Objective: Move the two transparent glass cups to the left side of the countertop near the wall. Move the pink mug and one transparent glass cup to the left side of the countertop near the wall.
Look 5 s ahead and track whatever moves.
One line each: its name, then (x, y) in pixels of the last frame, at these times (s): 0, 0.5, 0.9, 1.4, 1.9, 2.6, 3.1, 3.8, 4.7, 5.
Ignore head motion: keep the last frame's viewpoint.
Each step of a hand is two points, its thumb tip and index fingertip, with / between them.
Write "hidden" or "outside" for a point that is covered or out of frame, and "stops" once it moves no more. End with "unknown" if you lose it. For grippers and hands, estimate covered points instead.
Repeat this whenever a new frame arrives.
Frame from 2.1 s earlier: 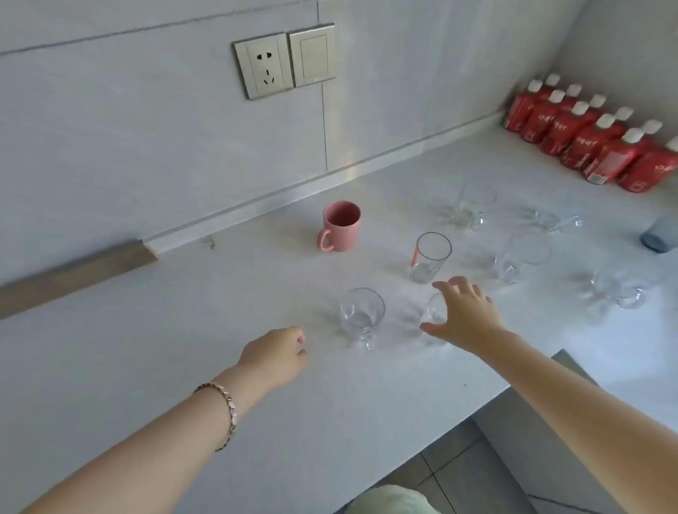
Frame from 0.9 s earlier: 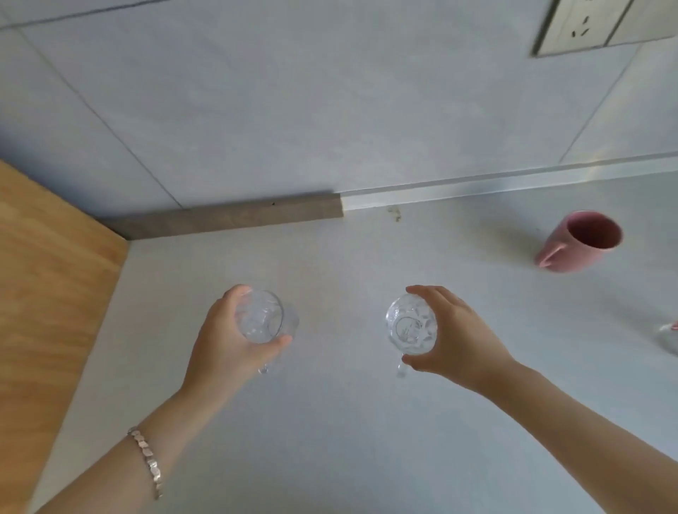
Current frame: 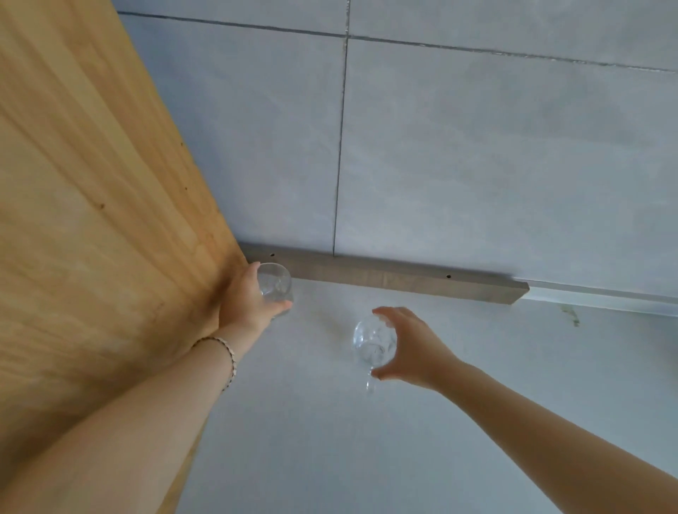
clear glass mug: (374, 341) (316, 286) stops
pink mug: outside outside outside outside outside outside outside (395, 343) (375, 286) (374, 286)
clear glass with red print: outside outside outside outside outside outside outside (548, 427) (434, 302) (414, 294)
left hand: (291, 303)/(264, 265) (289, 298)/(257, 254) (296, 350)/(294, 309) (629, 495)/(630, 494) outside outside outside (434, 369)/(385, 330) (399, 307)/(369, 275) (394, 307)/(361, 265)
right hand: (368, 375)/(370, 306) (316, 308)/(323, 253) (395, 391)/(392, 359) outside outside outside outside (574, 479)/(569, 398) (426, 314)/(446, 273) (409, 306)/(436, 262)

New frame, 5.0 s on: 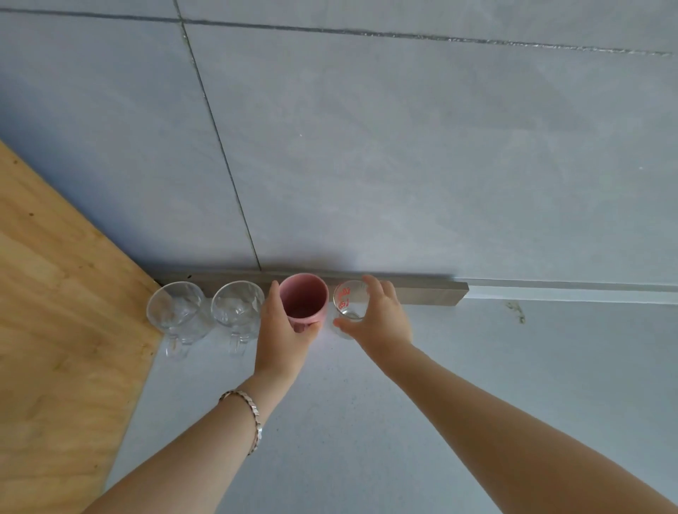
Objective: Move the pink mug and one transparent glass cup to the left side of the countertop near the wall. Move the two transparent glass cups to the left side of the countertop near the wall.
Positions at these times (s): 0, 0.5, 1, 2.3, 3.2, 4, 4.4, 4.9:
yellowish clear glass mug: outside outside outside outside (500, 448) (263, 477) (165, 413) (151, 393)
clear glass mug: outside outside outside outside (654, 474) (402, 309) stops
left hand: (322, 323)/(285, 279) (387, 414)/(386, 396) outside outside (541, 495)/(479, 408) (284, 511)/(244, 436) (183, 445)/(149, 383) (156, 423)/(145, 364)
right hand: (336, 321)/(365, 270) (502, 474)/(488, 433) outside outside outside/(642, 424) (386, 337)/(427, 286) (399, 443)/(393, 420) (394, 458)/(384, 438)

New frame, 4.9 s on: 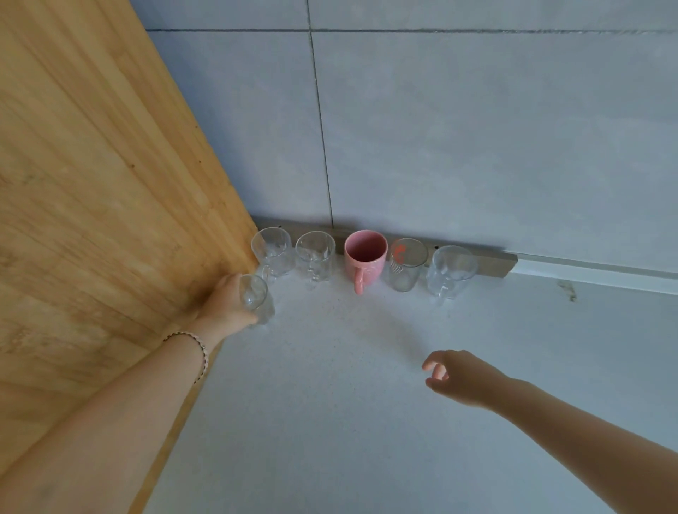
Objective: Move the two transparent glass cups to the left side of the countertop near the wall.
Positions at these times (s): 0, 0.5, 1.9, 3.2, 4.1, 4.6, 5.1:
clear glass mug: outside outside outside outside (316, 333) (312, 306) (305, 300)
clear glass mug: hidden hidden outside outside (512, 457) (434, 388) (349, 306)
left hand: (254, 319)/(248, 280) (314, 326)/(310, 289) outside outside (322, 363)/(308, 306) (323, 324)/(296, 279) (319, 315)/(289, 280)
right hand: (426, 377)/(420, 366) (464, 395)/(455, 382) outside outside (502, 495)/(490, 404) (418, 410)/(431, 346) (329, 321)/(359, 275)

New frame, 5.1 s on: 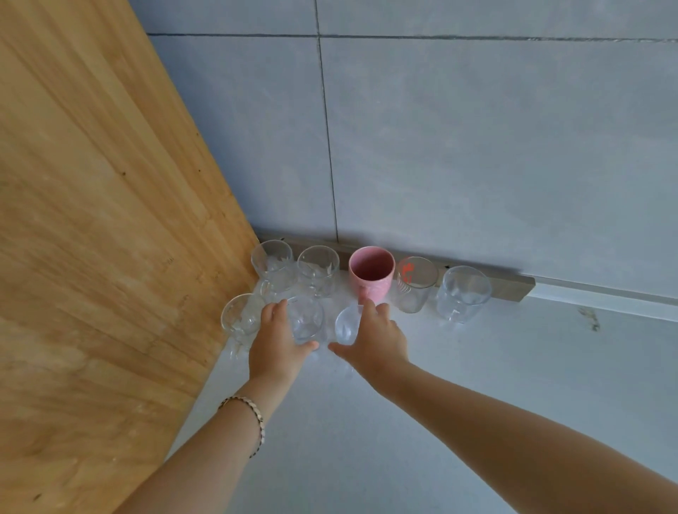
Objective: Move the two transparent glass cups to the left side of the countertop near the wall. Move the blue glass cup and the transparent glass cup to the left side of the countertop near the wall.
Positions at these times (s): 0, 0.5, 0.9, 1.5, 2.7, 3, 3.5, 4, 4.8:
left hand: (319, 336)/(288, 298) (318, 342)/(286, 302) (465, 411)/(457, 402) outside unknown
right hand: (329, 345)/(363, 294) (337, 359)/(370, 302) (556, 478)/(544, 448) unknown

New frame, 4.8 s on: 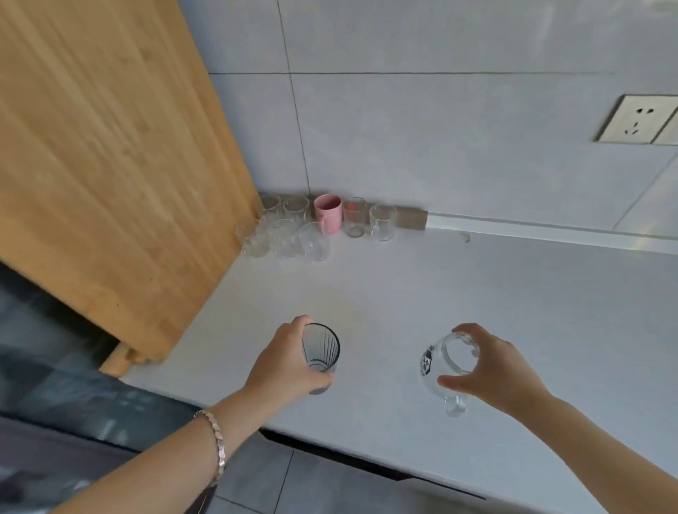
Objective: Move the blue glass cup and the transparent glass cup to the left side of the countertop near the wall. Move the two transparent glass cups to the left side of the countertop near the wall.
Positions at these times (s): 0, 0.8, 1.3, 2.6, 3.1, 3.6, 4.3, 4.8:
dark blue ribbed glass: (320, 354) (351, 219) (346, 226) hidden hidden hidden hidden (347, 243)
clear jar mug with black print: (448, 366) (389, 253) (368, 239) hidden hidden hidden hidden (374, 248)
left hand: (336, 370)/(313, 315) (355, 238)/(348, 217) (350, 242)/(351, 218) outside outside unknown
right hand: (440, 385)/(448, 336) (381, 271)/(393, 246) (361, 252)/(377, 231) outside unknown

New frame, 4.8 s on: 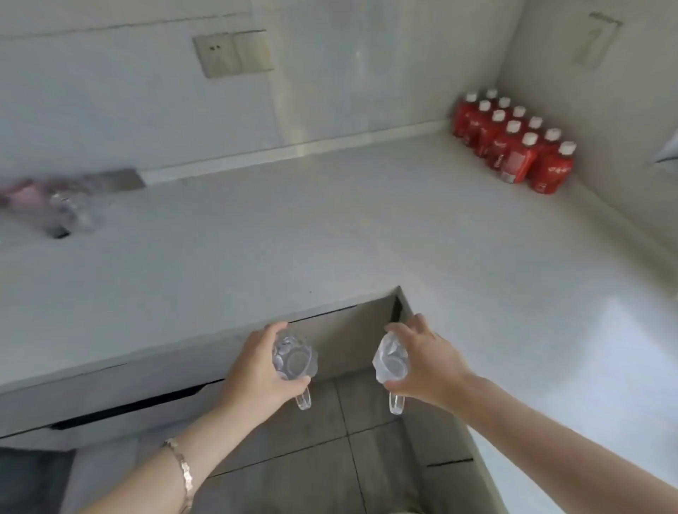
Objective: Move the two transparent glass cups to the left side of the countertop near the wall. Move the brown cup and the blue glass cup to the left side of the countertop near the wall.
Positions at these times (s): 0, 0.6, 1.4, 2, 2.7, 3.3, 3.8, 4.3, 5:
clear glass mug: (293, 359) outside outside outside outside hidden hidden hidden hidden
clear glass mug: (391, 360) (67, 338) (8, 260) outside outside hidden hidden hidden hidden
left hand: (311, 377)/(293, 321) outside outside outside outside (161, 271)/(176, 269) (397, 350)/(401, 353) (674, 424)/(668, 423) outside
right hand: (385, 380)/(382, 329) (56, 359)/(55, 310) outside/(6, 247) outside outside (213, 314)/(242, 308) outside outside outside

